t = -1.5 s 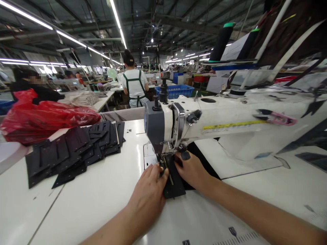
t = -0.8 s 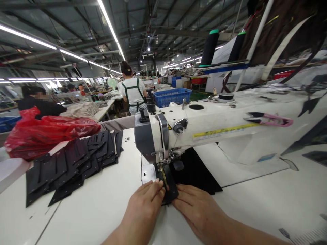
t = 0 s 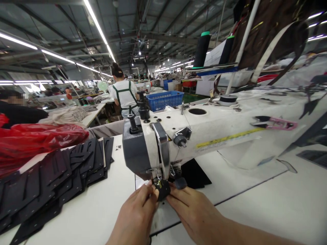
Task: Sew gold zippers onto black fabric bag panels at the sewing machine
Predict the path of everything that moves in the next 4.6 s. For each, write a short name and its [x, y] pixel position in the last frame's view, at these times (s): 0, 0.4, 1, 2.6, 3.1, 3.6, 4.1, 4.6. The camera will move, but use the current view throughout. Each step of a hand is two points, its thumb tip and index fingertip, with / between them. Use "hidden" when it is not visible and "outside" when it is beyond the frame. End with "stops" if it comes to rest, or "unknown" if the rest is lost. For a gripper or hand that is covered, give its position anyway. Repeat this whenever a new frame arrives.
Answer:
black fabric panel with gold zipper: [184, 174] [184, 173] [185, 172] [195, 200] [194, 197] [202, 208] [196, 213] [196, 216]
left hand: [154, 201]/[163, 194] [158, 199]/[162, 196] [155, 193]/[158, 195] outside [219, 244]/[233, 240] [154, 209]/[159, 202] [152, 202]/[160, 196] [156, 199]/[160, 196]
right hand: [174, 201]/[161, 198] [174, 199]/[159, 198] [175, 194]/[163, 199] unknown

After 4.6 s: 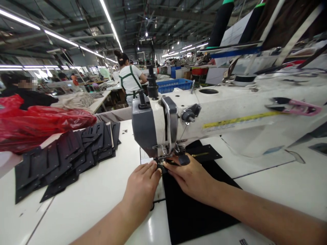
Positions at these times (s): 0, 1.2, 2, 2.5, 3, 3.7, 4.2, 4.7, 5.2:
black fabric panel with gold zipper: [194, 191] [192, 183] [192, 184] [192, 187] [179, 207] [188, 205] [177, 204] [195, 209] [201, 200]
left hand: [158, 175]/[162, 173] [156, 169]/[160, 170] [157, 169]/[159, 170] [155, 171]/[159, 169] [152, 209]/[161, 192] [169, 196]/[178, 193] [163, 171]/[166, 171] [157, 214]/[164, 221] [159, 188]/[159, 193]
right hand: [171, 170]/[165, 171] [169, 167]/[165, 170] [169, 167]/[163, 170] [171, 170]/[168, 163] unknown

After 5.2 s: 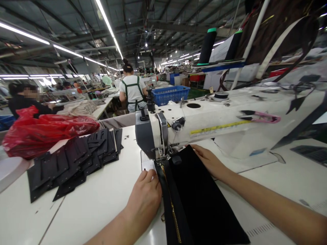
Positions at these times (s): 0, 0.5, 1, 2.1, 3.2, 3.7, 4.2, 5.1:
black fabric panel with gold zipper: [194, 196] [190, 200] [192, 199] [191, 202] [189, 202] [192, 204] [193, 202] [187, 198]
left hand: [159, 187]/[159, 192] [156, 186]/[159, 188] [155, 184]/[159, 181] [157, 188]/[160, 193] [156, 185]/[160, 183] [161, 183]/[169, 181] [163, 182]/[169, 181] [156, 191]/[166, 185]
right hand: [190, 151]/[183, 147] [189, 155]/[181, 151] [187, 157]/[184, 159] [189, 147]/[191, 155] [169, 176]/[162, 171] [170, 177]/[163, 169] [170, 176]/[163, 169] [173, 217]/[169, 206]

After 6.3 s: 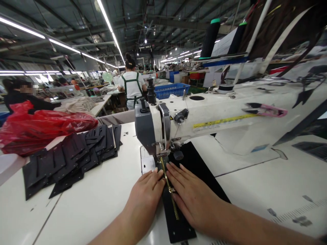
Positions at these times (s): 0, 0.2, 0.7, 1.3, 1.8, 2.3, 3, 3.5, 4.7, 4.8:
black fabric panel with gold zipper: [186, 188] [185, 184] [180, 175] [179, 168] [180, 167] [181, 169] [182, 168] [180, 164] stops
left hand: [162, 186]/[168, 182] [163, 185]/[167, 181] [163, 178]/[167, 176] [160, 178]/[166, 173] [165, 188]/[171, 179] [164, 186]/[171, 180] [156, 186]/[167, 178] [160, 179]/[158, 174] [159, 179]/[164, 179] [159, 177]/[164, 177]
right hand: [172, 195]/[164, 175] [171, 190]/[163, 171] [169, 176]/[161, 164] [166, 165]/[161, 166] [166, 164]/[166, 163] [166, 163]/[166, 162] [169, 174]/[168, 166] [167, 167]/[164, 173] [171, 180]/[161, 175] [171, 177]/[161, 174]

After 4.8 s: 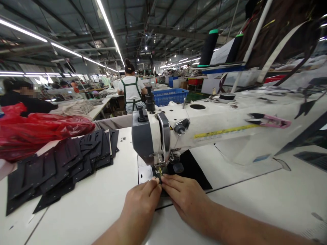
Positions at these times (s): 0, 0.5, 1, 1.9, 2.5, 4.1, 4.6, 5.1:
black fabric panel with gold zipper: [182, 174] [179, 171] [182, 165] [184, 162] [183, 161] [199, 183] [193, 191] [194, 196]
left hand: [157, 190]/[162, 190] [158, 193]/[161, 186] [159, 186]/[161, 181] [156, 178]/[158, 178] [155, 175]/[158, 177] [142, 190]/[157, 196] [201, 225]/[210, 219] [150, 188]/[156, 180]
right hand: [170, 190]/[159, 186] [170, 191]/[160, 183] [167, 179]/[159, 176] [165, 173]/[154, 177] [166, 171]/[159, 176] unknown

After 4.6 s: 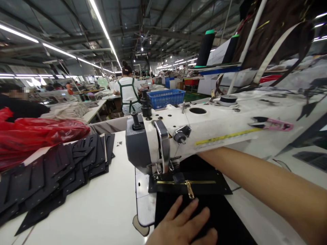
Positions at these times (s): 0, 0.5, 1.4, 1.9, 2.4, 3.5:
black fabric panel with gold zipper: [194, 201] [196, 207] [191, 207] [194, 204] [191, 200] [192, 195]
left hand: [205, 240]/[214, 232] [148, 200]/[154, 190] [155, 197]/[160, 191] [158, 194]/[161, 189] [155, 189]/[160, 186] [151, 186]/[157, 185]

